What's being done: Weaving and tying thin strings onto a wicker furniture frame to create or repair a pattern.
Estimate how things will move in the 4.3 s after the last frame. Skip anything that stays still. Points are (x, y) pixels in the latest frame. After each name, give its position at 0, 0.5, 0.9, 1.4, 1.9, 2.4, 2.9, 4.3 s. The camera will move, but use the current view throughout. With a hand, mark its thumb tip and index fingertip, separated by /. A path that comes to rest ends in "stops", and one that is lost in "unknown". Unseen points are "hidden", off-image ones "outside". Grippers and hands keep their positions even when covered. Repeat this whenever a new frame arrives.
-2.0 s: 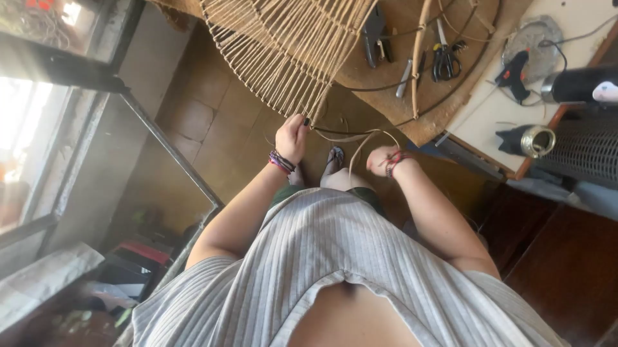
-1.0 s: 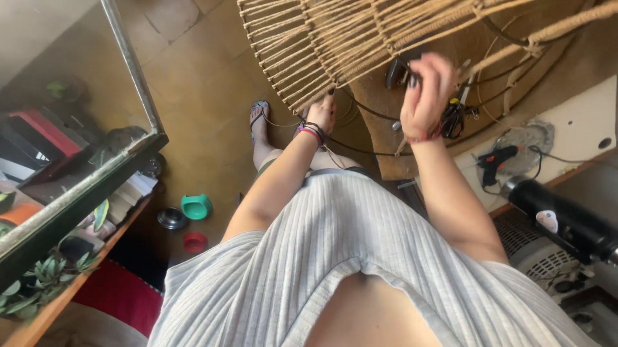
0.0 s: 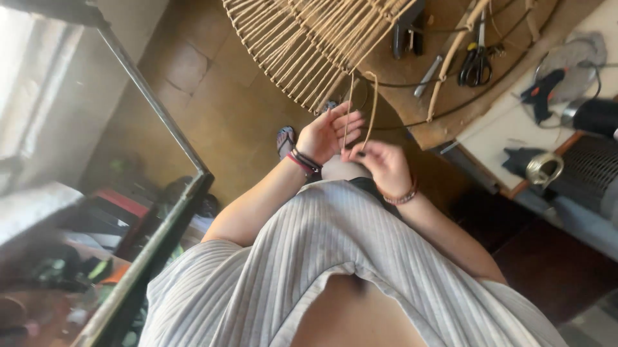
thin tan weaving cord: (370, 120) (325, 169) (350, 157) (345, 145) (346, 135) (350, 141) (340, 145) (325, 136)
left hand: (332, 109)/(351, 103) (326, 130)/(335, 144) (313, 149)/(306, 140) (310, 151)/(303, 148) (315, 155)/(315, 153) (320, 152)/(310, 152) (320, 156)/(310, 152) (312, 149)/(307, 151)
right hand: (359, 154)/(348, 155) (346, 185)/(343, 189) (378, 132)/(358, 124) (348, 155)/(341, 174) (326, 179)/(321, 185) (332, 166)/(326, 165) (352, 138)/(342, 127) (345, 149)/(335, 150)

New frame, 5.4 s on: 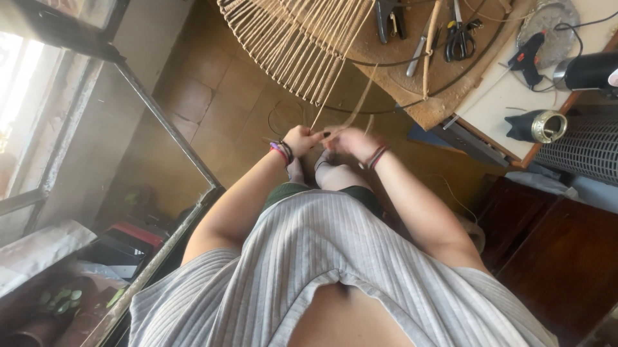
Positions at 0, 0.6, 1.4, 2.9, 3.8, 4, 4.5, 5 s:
thin tan weaving cord: (343, 123) (322, 102) (321, 109) (346, 125) (347, 127) (334, 165) (331, 136) (333, 144)
left hand: (321, 134)/(317, 142) (315, 109)/(322, 117) (318, 114)/(321, 109) (321, 132)/(324, 138) (327, 153)/(318, 157) (323, 146)/(318, 153) (323, 148)/(319, 154) (326, 158)/(321, 163)
right hand: (342, 135)/(329, 132) (369, 97)/(366, 82) (365, 67)/(363, 55) (363, 159)/(354, 162) (350, 140)/(340, 141) (342, 175)/(340, 178) (335, 169)/(336, 175) (333, 177)/(336, 180)

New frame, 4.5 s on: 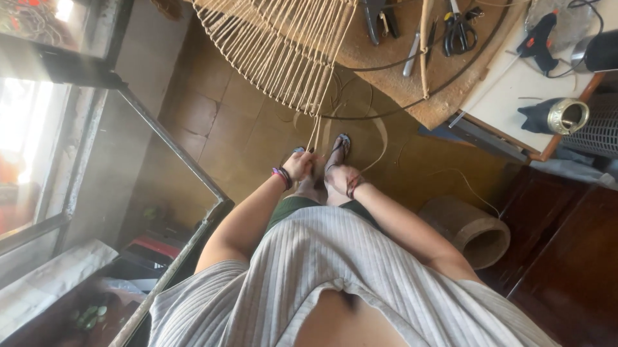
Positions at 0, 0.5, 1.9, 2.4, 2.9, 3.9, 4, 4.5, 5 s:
thin tan weaving cord: (323, 140) (326, 148) (370, 117) (371, 94) (342, 104) (344, 141) (355, 138) (330, 114) (344, 149)
left hand: (316, 153)/(314, 159) (320, 163)/(316, 168) (327, 116)/(322, 102) (323, 139)/(312, 136) (337, 142)/(342, 138) (317, 133)/(323, 140) (315, 135)/(321, 142) (311, 136)/(314, 148) (323, 138)/(311, 145)
right hand: (330, 173)/(331, 178) (328, 182)/(332, 184) (342, 82)/(344, 71) (336, 61)/(334, 64) (337, 59)/(335, 65) (355, 166)/(353, 166) (364, 148)/(367, 139) (327, 164)/(325, 162) (360, 96)/(337, 100)

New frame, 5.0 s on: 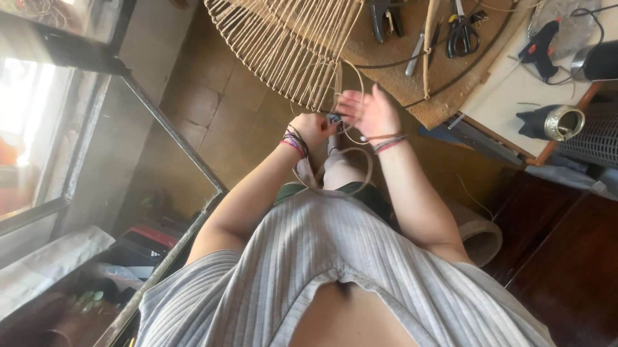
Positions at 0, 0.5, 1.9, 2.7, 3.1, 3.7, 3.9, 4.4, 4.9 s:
thin tan weaving cord: (355, 140) (369, 91) (358, 90) (369, 115) (388, 95) (375, 60) (379, 80) (359, 116) (378, 102)
left hand: (335, 129)/(322, 135) (314, 133)/(315, 103) (318, 136)/(321, 108) (360, 89)/(355, 71) (371, 38)/(371, 22) (374, 1)/(372, 9) (362, 91)/(357, 103) (340, 102)/(341, 91) (335, 107)/(332, 84)
right hand: (376, 87)/(352, 91) (407, 128)/(425, 95) (343, 69)/(341, 66) (351, 52)/(353, 55) outside (395, 13)/(385, 13) (394, 14)/(384, 22) (375, 123)/(375, 132) (425, 54)/(405, 41)

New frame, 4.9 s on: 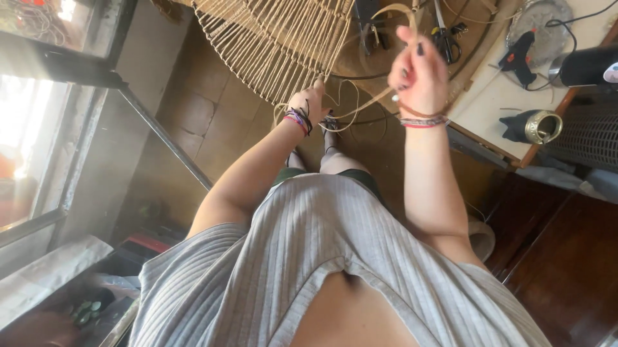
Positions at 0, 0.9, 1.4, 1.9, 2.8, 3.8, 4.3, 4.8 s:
thin tan weaving cord: (367, 103) (352, 95) (368, 100) (362, 74) (380, 21) (394, 19) outside outside
left hand: (327, 109)/(323, 88) (328, 98)/(332, 63) (372, 52)/(367, 35) outside (364, 64)/(361, 77) (348, 48)/(358, 63) (346, 43)/(361, 58) (385, 54)/(384, 48)
right hand: (407, 56)/(389, 45) (365, 9)/(352, 12) (357, 3)/(362, 16) outside outside (411, 16)/outside (374, 17)/(362, 14) (368, 13)/(370, 20)

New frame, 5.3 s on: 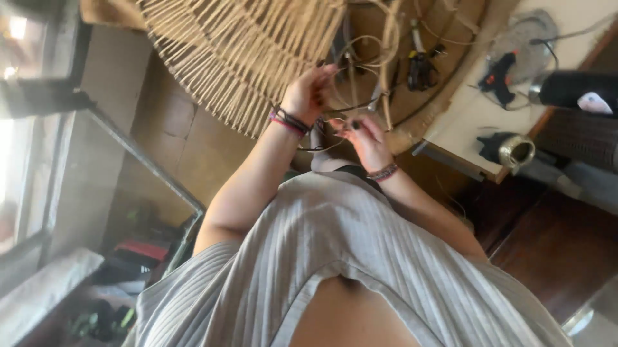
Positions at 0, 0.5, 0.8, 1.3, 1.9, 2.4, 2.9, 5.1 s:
thin tan weaving cord: (359, 63) (341, 50) (340, 54) (369, 12) (341, 94) (341, 95) (349, 44) (327, 33)
small black binder clip: (437, 51) (430, 52) (440, 54) (334, 84) (330, 67) (323, 71) (331, 66) (288, 21)
round wicker and metal frame: (319, 48) (319, 48) (319, 48) (319, 48) (319, 48) (319, 48) (319, 48) outside
left hand: (321, 70)/(328, 68) (306, 77)/(316, 88) (305, 84)/(318, 95) (316, 83)/(327, 96) (316, 85)/(330, 99) (317, 83)/(330, 98) (310, 91)/(306, 94) unknown
right hand: (350, 123)/(344, 122) (433, 68)/(436, 68) (439, 57)/(438, 57) (342, 84)/(343, 88) (338, 63)/(334, 59) (332, 62)/(340, 59) (349, 65)/(341, 59) (384, 76)/(376, 68)

